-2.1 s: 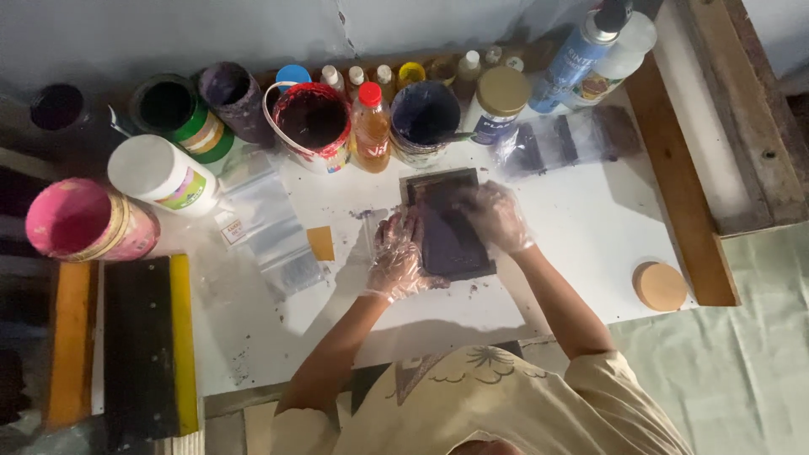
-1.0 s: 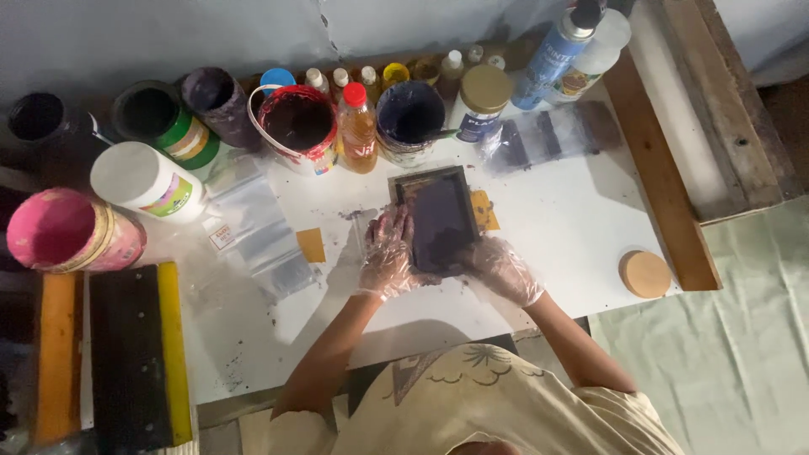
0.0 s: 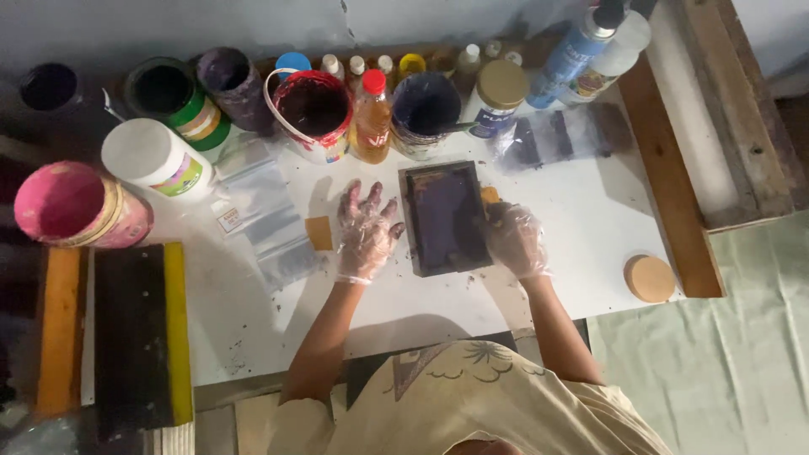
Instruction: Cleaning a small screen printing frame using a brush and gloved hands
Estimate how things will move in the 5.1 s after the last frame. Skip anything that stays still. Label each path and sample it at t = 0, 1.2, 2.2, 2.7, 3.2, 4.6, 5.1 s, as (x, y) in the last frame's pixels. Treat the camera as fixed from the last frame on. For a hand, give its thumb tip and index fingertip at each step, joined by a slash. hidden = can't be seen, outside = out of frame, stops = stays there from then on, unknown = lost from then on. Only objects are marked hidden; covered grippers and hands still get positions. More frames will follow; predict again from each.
small ink-covered screen printing frame: (445, 217) (447, 217) (455, 217) (507, 200) (501, 208) (410, 224) (406, 224)
small dark ink-stained squeegee: (465, 260) (465, 260) (476, 258) (513, 248) (508, 254) (429, 265) (425, 265)
left hand: (403, 226)/(394, 205) (373, 210)/(380, 200) (380, 206)/(388, 196) (393, 208)/(395, 204) (394, 213)/(389, 216) (388, 225)/(366, 240) (386, 226)/(365, 238)
right hand: (477, 219)/(487, 210) (485, 205)/(488, 211) (484, 215)/(496, 210) (524, 196)/(535, 206) (518, 197)/(528, 213) (437, 216)/(448, 219) (431, 219)/(443, 221)

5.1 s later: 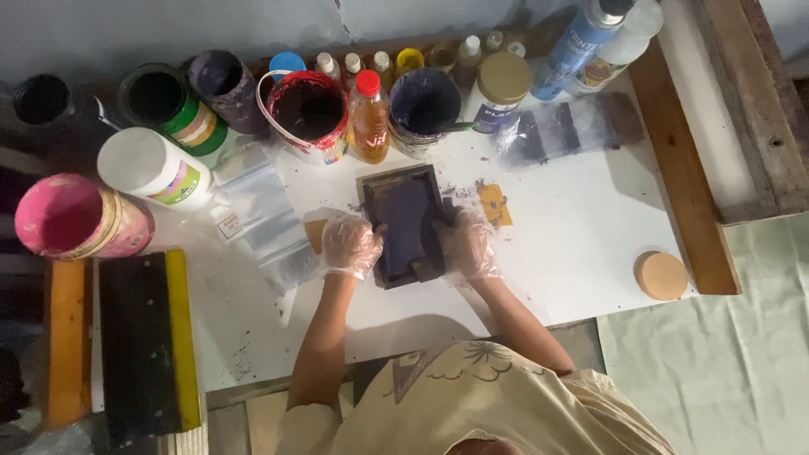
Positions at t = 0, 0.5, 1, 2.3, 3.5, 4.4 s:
small dark ink-stained squeegee: (426, 268) (425, 268) (427, 271) (409, 188) (418, 262) (403, 263)
left hand: (385, 229)/(365, 242) (381, 233)/(363, 242) (369, 219)/(332, 222) (403, 287)/(374, 209) (401, 286)/(371, 212) (365, 233)/(373, 210)
right hand: (431, 221)/(443, 222) (429, 222)/(447, 221) (424, 265)/(435, 245) (411, 196)/(422, 190) (409, 270)/(404, 261) (399, 274)/(399, 260)

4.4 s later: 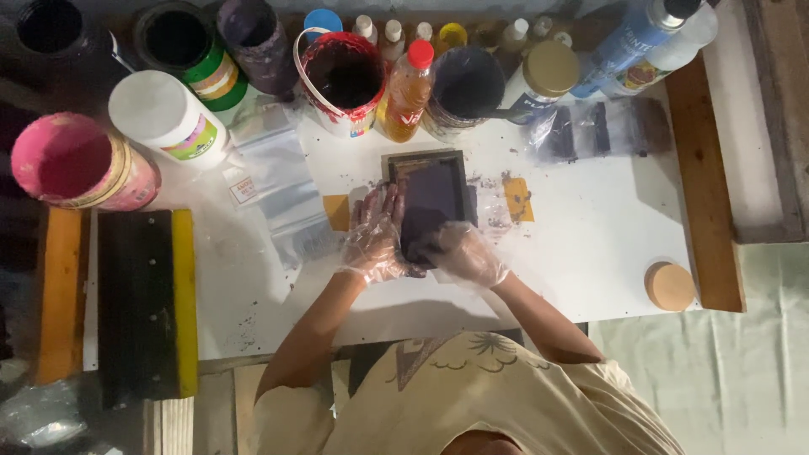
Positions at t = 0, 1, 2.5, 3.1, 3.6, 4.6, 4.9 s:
small dark ink-stained squeegee: (427, 249) (442, 197) (440, 194) (444, 197) (445, 227) (448, 240) (442, 179)
left hand: (391, 213)/(405, 191) (418, 254)/(405, 186) (421, 275)/(403, 192) (424, 278)/(403, 192) (418, 259)/(406, 193) (395, 215)/(417, 190) (406, 219)/(413, 191)
right hand: (424, 260)/(424, 246) (437, 202)/(437, 188) (437, 199)/(436, 187) (449, 204)/(449, 196) (449, 229)/(447, 216) (447, 243)/(444, 234) (440, 189)/(440, 181)

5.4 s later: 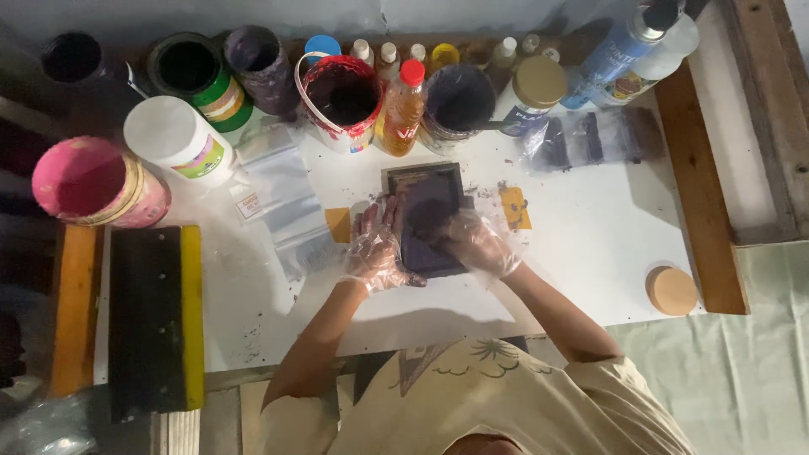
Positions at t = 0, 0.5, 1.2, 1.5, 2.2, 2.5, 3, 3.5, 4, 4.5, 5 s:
small dark ink-stained squeegee: (436, 238) (443, 188) (447, 243) (447, 193) (453, 257) (440, 206) (435, 233) (446, 262) stops
left hand: (421, 287)/(402, 199) (420, 285)/(401, 203) (422, 286)/(403, 203) (421, 281)/(403, 206) (393, 227)/(410, 199) (418, 259)/(407, 199) (431, 254)/(406, 199) (420, 237)/(406, 203) (382, 228)/(404, 204) (405, 239)/(388, 186) (380, 237)/(378, 220)
right hand: (443, 243)/(432, 237) (442, 195)/(448, 190) (447, 250)/(441, 241) (451, 201)/(451, 197) (456, 261)/(448, 249) (440, 214)/(444, 210) (433, 247)/(425, 238) (443, 273)/(438, 256) (437, 293)/(442, 259) (469, 244)/(478, 237) (465, 251)/(476, 249)

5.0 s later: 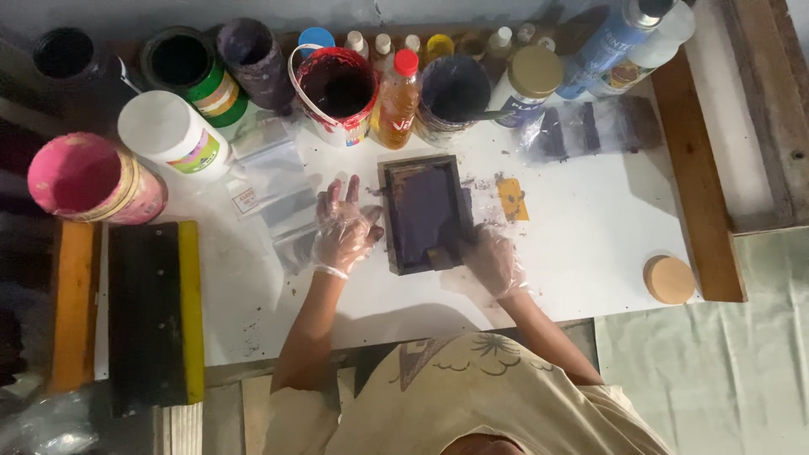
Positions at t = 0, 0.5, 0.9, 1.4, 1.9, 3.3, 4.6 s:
small ink-covered screen printing frame: (425, 214) (424, 213) (427, 213) (426, 212) (431, 211) (387, 205) (380, 209)
small dark ink-stained squeegee: (442, 258) (442, 258) (442, 258) (445, 254) (451, 254) (404, 250) (393, 255)
left hand: (376, 229)/(374, 212) (387, 232)/(388, 208) (380, 227)/(379, 209) (380, 219)/(379, 202) (389, 211)/(365, 179) (365, 222)/(345, 221) (372, 271)/(349, 183)
right hand: (461, 242)/(472, 240) (466, 249)/(475, 245) (462, 247)/(478, 239) (462, 239)/(477, 234) (473, 233)/(481, 233) (419, 235)/(432, 230) (387, 273)/(390, 247)

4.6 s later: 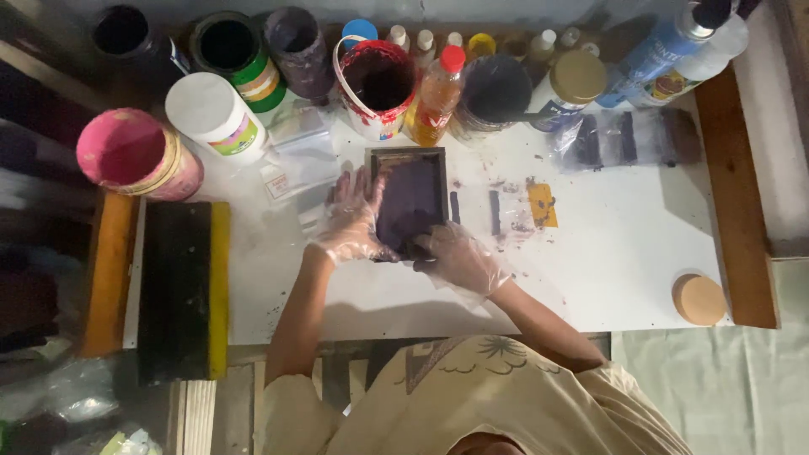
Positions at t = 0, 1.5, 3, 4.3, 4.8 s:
small dark ink-stained squeegee: (421, 250) (417, 241) (424, 170) (401, 235) (401, 212)
left hand: (396, 265)/(380, 176) (404, 265)/(376, 188) (391, 237)/(383, 183) (402, 268)/(376, 190) (395, 260)/(378, 185)
right hand: (412, 268)/(417, 242) (419, 238)/(417, 231) (407, 165)/(429, 160) (411, 238)/(400, 240) (413, 209)/(404, 217)

